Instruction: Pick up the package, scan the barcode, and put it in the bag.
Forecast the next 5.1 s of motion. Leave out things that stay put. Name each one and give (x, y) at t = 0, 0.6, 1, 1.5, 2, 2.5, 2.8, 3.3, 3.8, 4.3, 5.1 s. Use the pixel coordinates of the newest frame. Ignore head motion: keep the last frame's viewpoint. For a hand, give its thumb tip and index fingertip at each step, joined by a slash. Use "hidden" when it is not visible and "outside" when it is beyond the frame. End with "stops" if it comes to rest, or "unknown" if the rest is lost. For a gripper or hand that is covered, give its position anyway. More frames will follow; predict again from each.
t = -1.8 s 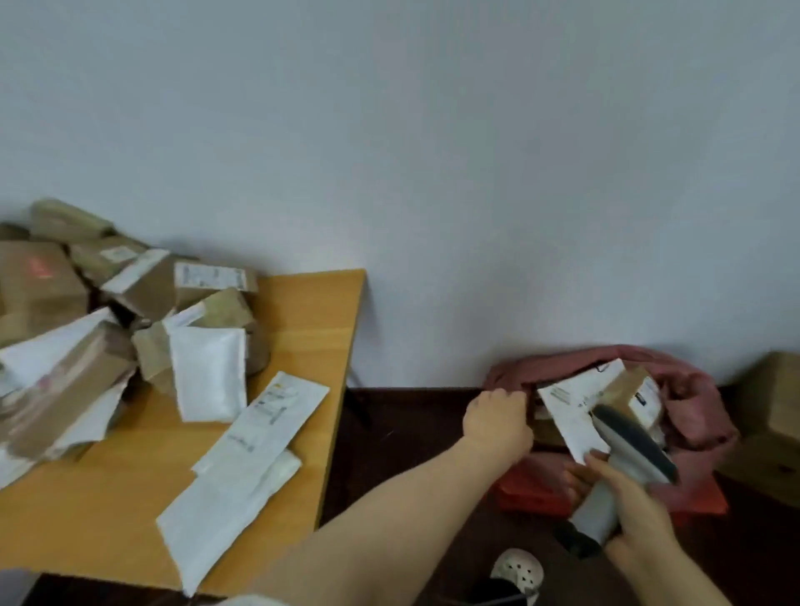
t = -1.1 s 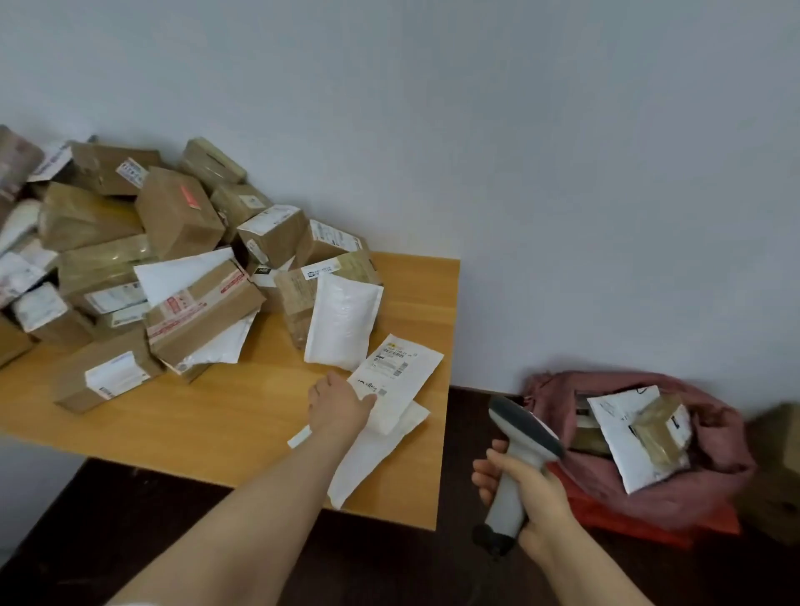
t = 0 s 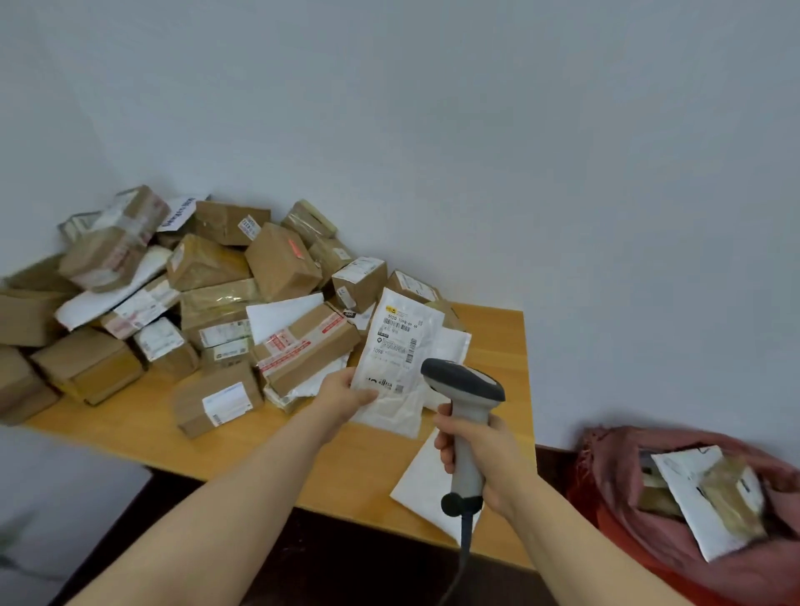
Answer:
gray barcode scanner: (468, 427) (442, 398) (449, 390) (466, 390) (700, 499) outside outside (777, 527) (780, 485) (703, 403) (551, 429)
flat white mailer with yellow logo: (396, 362) (360, 358) (371, 356) (394, 356) (574, 412) (675, 463) (692, 464) (656, 484) (674, 461) stops
flat white mailer with red logo: (430, 489) (430, 489) (430, 489) (430, 489) (430, 489) (430, 489) (430, 489) (430, 489) (430, 489) (430, 489) (440, 431)
left hand: (375, 396)/(375, 380) (341, 397)/(338, 380) (350, 393)/(347, 376) (372, 386)/(372, 370) (565, 428)/(574, 411) (703, 450)/(704, 446) (699, 447)/(704, 439) (681, 475)/(693, 474) (688, 460)/(692, 436) (625, 383)/(594, 358) (442, 413)/(444, 411)
right hand: (432, 424)/(436, 419) (404, 398)/(413, 400) (412, 387)/(421, 393) (431, 381)/(437, 384) (663, 476)/(667, 482) outside (798, 518)/(797, 520) (747, 511)/(748, 512) (751, 471)/(751, 474) (673, 399)/(677, 403) (520, 423)/(521, 428)

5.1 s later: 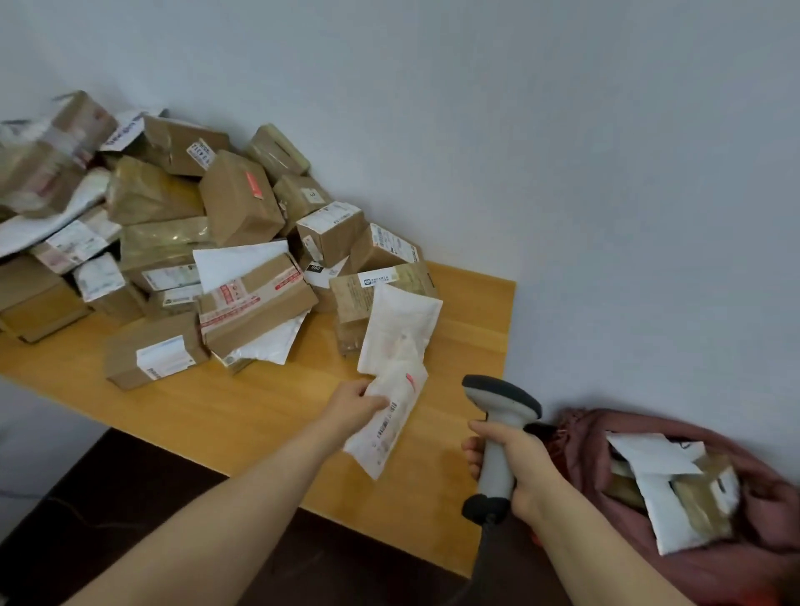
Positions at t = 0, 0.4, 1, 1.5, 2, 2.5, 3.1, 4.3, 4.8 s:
gray barcode scanner: (500, 441) (421, 543) outside outside outside outside outside (756, 521) (770, 504)
flat white mailer with red logo: (386, 415) (336, 403) (135, 465) (92, 443) (146, 420) (372, 443) (659, 533) (625, 468) (644, 460)
left hand: (385, 400)/(388, 398) (300, 430)/(303, 421) outside outside outside/(11, 427) (290, 460)/(290, 472) (700, 595)/(697, 576) (661, 462)/(687, 455) (687, 464)/(699, 439)
right hand: (467, 428)/(466, 435) (375, 532)/(376, 526) outside outside outside outside outside (733, 504)/(737, 502) (745, 485)/(747, 485)

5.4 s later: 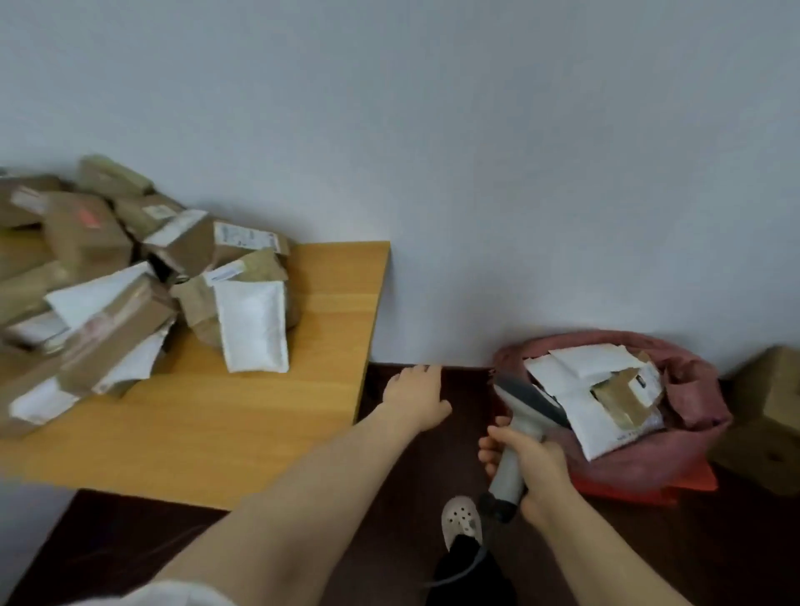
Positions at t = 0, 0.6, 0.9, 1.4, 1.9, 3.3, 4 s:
gray barcode scanner: (520, 441) (174, 449) (75, 394) (112, 342) (121, 339) outside outside
flat cardboard box with red-printed tape: (115, 335) (115, 335) (115, 335) (108, 321) (117, 318) outside outside
left hand: (447, 401)/(435, 368) (97, 467)/(76, 437) (11, 440)/(3, 414) (85, 363)/(72, 326) (93, 355)/(78, 304) outside outside
right hand: (486, 435)/(489, 424) (133, 463)/(135, 458) (40, 406)/(44, 403) (82, 349)/(88, 345) (96, 343)/(104, 339) outside outside

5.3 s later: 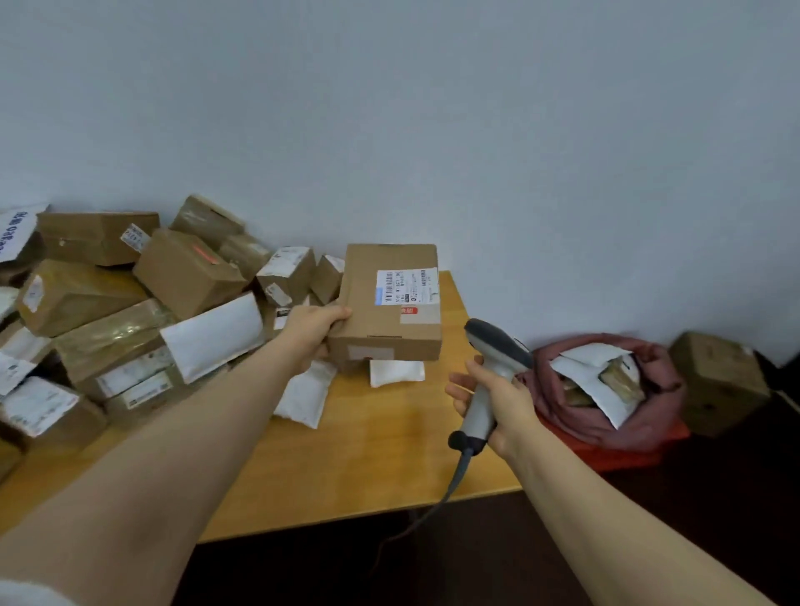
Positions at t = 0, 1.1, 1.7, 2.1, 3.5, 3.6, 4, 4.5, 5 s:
gray barcode scanner: (490, 377) (697, 348) (637, 366) (639, 367) (686, 342) (686, 357) (698, 353) (690, 377) (699, 347)
flat cardboard box with red-printed tape: (388, 301) (647, 338) (600, 358) (601, 358) (583, 357) stops
red woven sack: (605, 391) (642, 330) (607, 375) (611, 371) (607, 350) (601, 352) (608, 364) (603, 375) (624, 367)
left hand: (350, 311)/(344, 316) (592, 327)/(597, 328) (560, 343)/(553, 351) (564, 330)/(561, 334) (564, 301)/(557, 315) (563, 303)/(553, 317) (564, 306)/(555, 321) (558, 331)/(538, 332) (599, 329)/(587, 323)
right hand: (461, 364)/(465, 368) (674, 336)/(684, 344) (617, 359)/(623, 359) (617, 358)/(625, 359) (669, 337)/(673, 340) (669, 352)/(675, 358) (682, 348)/(691, 355) (673, 375)/(682, 379) (680, 347)/(685, 345)

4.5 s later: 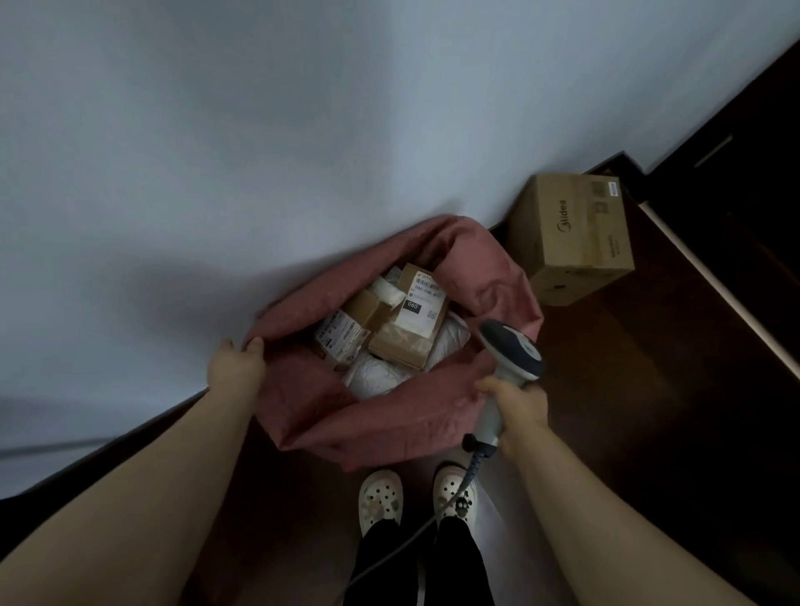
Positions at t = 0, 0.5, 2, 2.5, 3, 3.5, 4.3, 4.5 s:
gray barcode scanner: (502, 382) (476, 488) hidden hidden hidden hidden hidden hidden
left hand: (256, 339)/(226, 346) (251, 433)/(242, 389) unknown
right hand: (473, 387)/(491, 383) (431, 489)/(439, 493) unknown

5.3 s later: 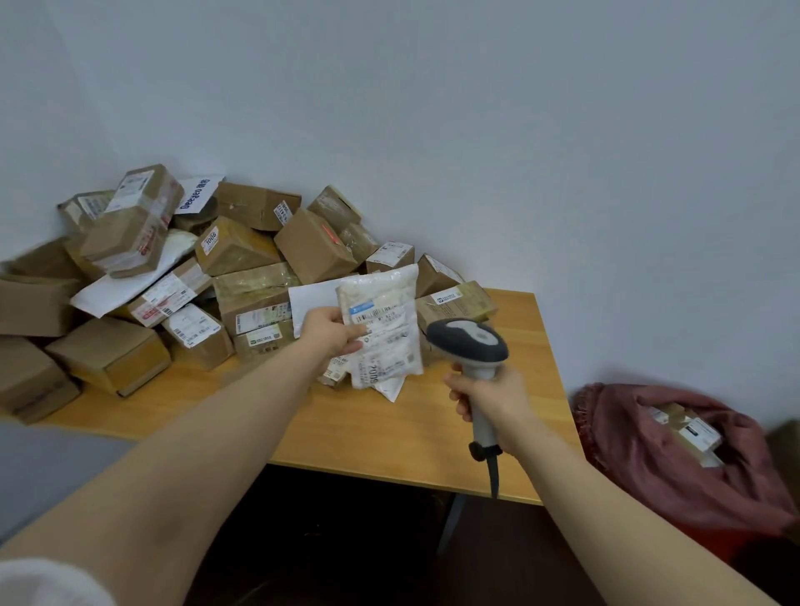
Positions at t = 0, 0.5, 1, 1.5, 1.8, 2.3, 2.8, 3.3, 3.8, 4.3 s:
gray barcode scanner: (475, 377) (456, 383) (458, 377) (502, 376) (604, 409) outside outside (789, 465) (789, 411) (701, 417)
white padded mailer with blue logo: (381, 326) (366, 328) (371, 324) (421, 332) (537, 380) (726, 420) (706, 410) (700, 434) stops
left hand: (366, 331)/(358, 322) (352, 327)/(339, 318) (359, 323)/(347, 314) (405, 326)/(402, 322) (522, 364)/(521, 366) (737, 425)/(734, 421) (712, 397)/(710, 397) (701, 421)/(693, 416) (712, 394)/(709, 386) (627, 398)/(610, 380)
right hand: (445, 378)/(452, 378) (429, 397)/(442, 393) (431, 389)/(444, 387) (472, 372)/(481, 370) (571, 394)/(581, 399) (790, 446)/outside (796, 435)/outside (764, 453)/(770, 453) (762, 402)/(768, 400) (675, 413)/(670, 412)

